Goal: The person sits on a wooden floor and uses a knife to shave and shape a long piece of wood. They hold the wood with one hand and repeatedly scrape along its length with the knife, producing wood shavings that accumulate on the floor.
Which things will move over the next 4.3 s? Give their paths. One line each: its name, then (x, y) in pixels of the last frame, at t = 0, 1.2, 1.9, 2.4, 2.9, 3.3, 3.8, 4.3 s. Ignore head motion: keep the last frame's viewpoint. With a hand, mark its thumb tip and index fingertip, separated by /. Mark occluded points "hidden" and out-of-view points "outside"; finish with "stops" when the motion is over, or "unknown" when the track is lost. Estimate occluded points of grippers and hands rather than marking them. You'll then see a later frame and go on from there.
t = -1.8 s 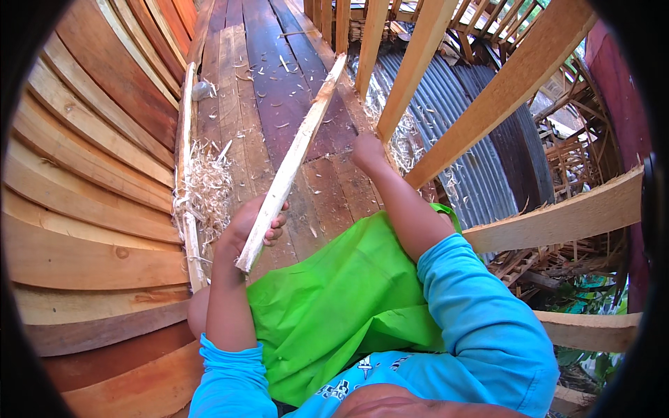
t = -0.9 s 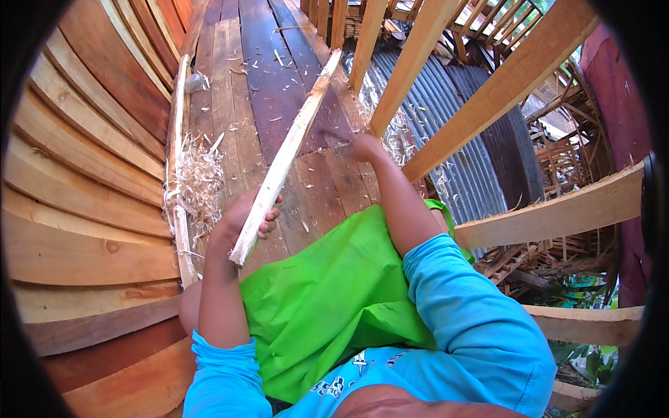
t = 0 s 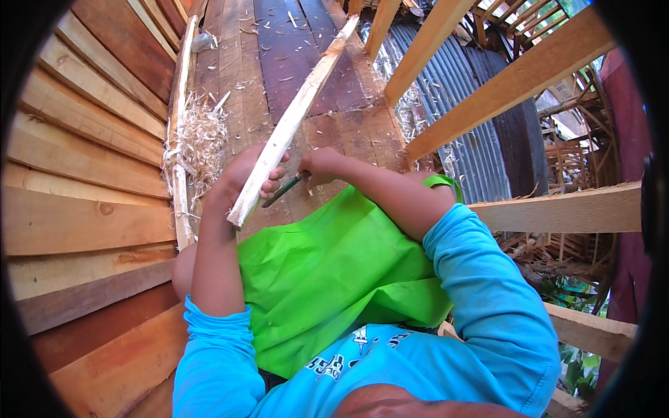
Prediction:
dark-handled knife: (286, 187) hidden hidden hidden hidden (329, 124) (365, 106) (307, 104)
right hand: (313, 187)/(310, 179) (372, 132)/(372, 132) (366, 135)/(366, 134) (357, 140)/(358, 137) (362, 150)/(362, 147) (336, 150)/(328, 137) (371, 131)/(372, 126) (325, 120)/(325, 114)

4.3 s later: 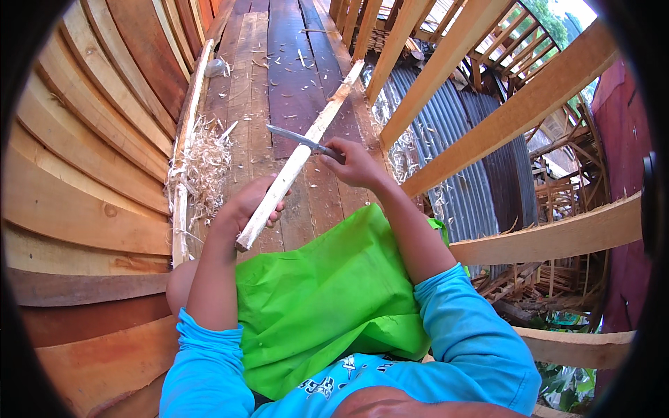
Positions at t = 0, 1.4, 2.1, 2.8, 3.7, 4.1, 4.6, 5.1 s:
long pale wooden stick: (302, 153) (306, 146) (309, 137) (316, 141) (309, 135) (311, 134) (292, 143) (301, 149)
dark-handled knife: (309, 143) (309, 127) (309, 115) (319, 118) (307, 119) (298, 118) (305, 140) (307, 139)
left hand: (279, 178)/(287, 192) (271, 164)/(293, 183) (253, 166)/(285, 176) (276, 182)/(293, 190) (255, 188)/(289, 192) (255, 179)/(288, 189) (249, 173)/(278, 194) (274, 188)/(291, 206)
right hand: (324, 159)/(324, 154) (303, 146)/(312, 161) (310, 133)/(309, 150) (320, 134)/(319, 154) (307, 139)/(314, 155) (309, 138)/(310, 153) (319, 156)/(321, 152) (318, 157)/(322, 171)

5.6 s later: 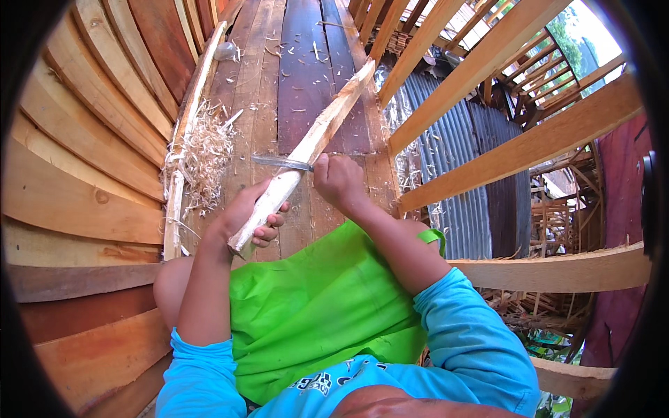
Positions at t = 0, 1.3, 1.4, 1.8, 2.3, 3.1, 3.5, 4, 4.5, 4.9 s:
dark-handled knife: (294, 164) (327, 125) (318, 128) (300, 132) (304, 138) (311, 147) (308, 140) (322, 133) (328, 119) (328, 118)
left hand: (269, 177)/(283, 209) (273, 175)/(283, 209) (268, 173)/(279, 206) (268, 174)/(278, 208) (280, 179)/(289, 212) (262, 169)/(275, 197) (261, 172)/(273, 200) (265, 173)/(278, 203) stops
right hand: (322, 156)/(328, 175) (349, 126)/(349, 140) (338, 132)/(340, 147) (333, 130)/(338, 147) (379, 134)/(382, 143) (329, 146)/(331, 175) (333, 139)/(334, 158) (340, 132)/(342, 148) (352, 123)/(351, 138) (350, 124)/(351, 143)

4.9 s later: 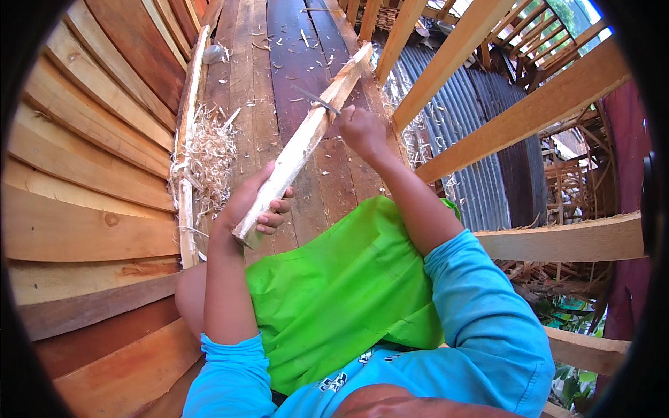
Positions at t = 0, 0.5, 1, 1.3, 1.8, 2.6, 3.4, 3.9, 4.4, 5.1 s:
long pale wooden stick: (302, 142) (309, 147) (312, 144) (309, 146) (315, 146) (291, 123) (298, 119) (290, 118) (312, 128) (339, 115)
dark-handled knife: (324, 104) (309, 128) (326, 119) (300, 146) (327, 111) (307, 98) (326, 95) (336, 72) (324, 110) (336, 97)
left hand: (276, 166)/(288, 196) (296, 200)/(295, 205) (294, 191)/(290, 207) (297, 199)/(287, 209) (301, 196)/(294, 202) (200, 204)/(236, 157) (199, 192)/(229, 151) (186, 187)/(215, 151) (215, 231)/(239, 199) (213, 201)/(253, 173)
right hand: (347, 108)/(351, 126) (340, 123)/(344, 143) (339, 126)/(347, 142) (329, 135)/(337, 150) (353, 113)/(357, 126) (320, 102)/(329, 130) (331, 114)/(348, 131) (328, 91)/(349, 105) (310, 114)/(326, 139) (310, 99)/(317, 118)

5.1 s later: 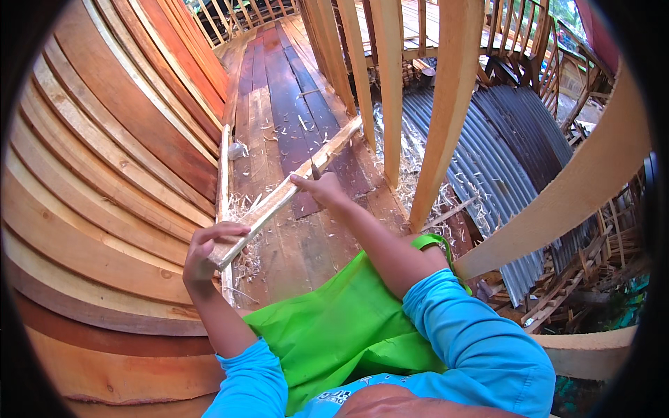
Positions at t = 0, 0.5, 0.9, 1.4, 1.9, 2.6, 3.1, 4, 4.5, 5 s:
long pale wooden stick: (286, 189) (265, 192) (273, 184) (270, 181) (267, 188) (266, 190) (265, 190) (269, 191) (274, 185) (278, 182)
dark-handled knife: (315, 171) (303, 165) (314, 162) (309, 163) (262, 188) (284, 170) (287, 168) (298, 174) (286, 170) (290, 165)
left hand: (212, 249)/(242, 235) (192, 261)/(220, 252) (209, 244)/(235, 235) (231, 222)/(217, 213) (218, 232)/(212, 237) (217, 236)/(211, 240) stops
right hand: (293, 179)/(307, 191) (283, 179)/(297, 191) (291, 169)/(300, 181) (290, 166)/(300, 182) (283, 196)/(293, 208) (293, 187)/(302, 198) (293, 189)/(299, 195) (306, 179)/(310, 193) (305, 182)/(311, 187) (304, 173)/(307, 187)

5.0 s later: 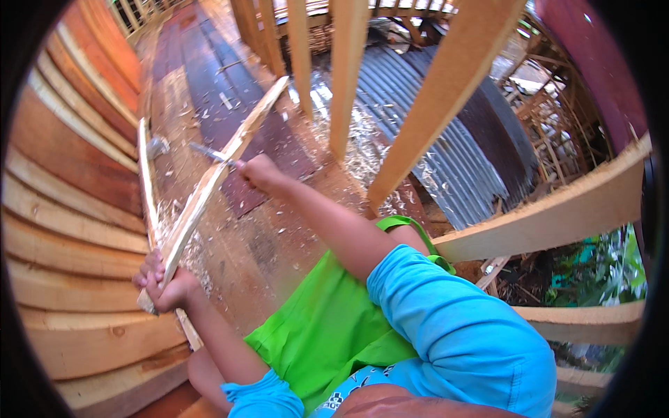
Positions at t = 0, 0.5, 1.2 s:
long pale wooden stick: (209, 184) (203, 193) (196, 201)
right hand: (238, 163)/(244, 180) (241, 164)/(247, 178) (248, 160)/(256, 159)

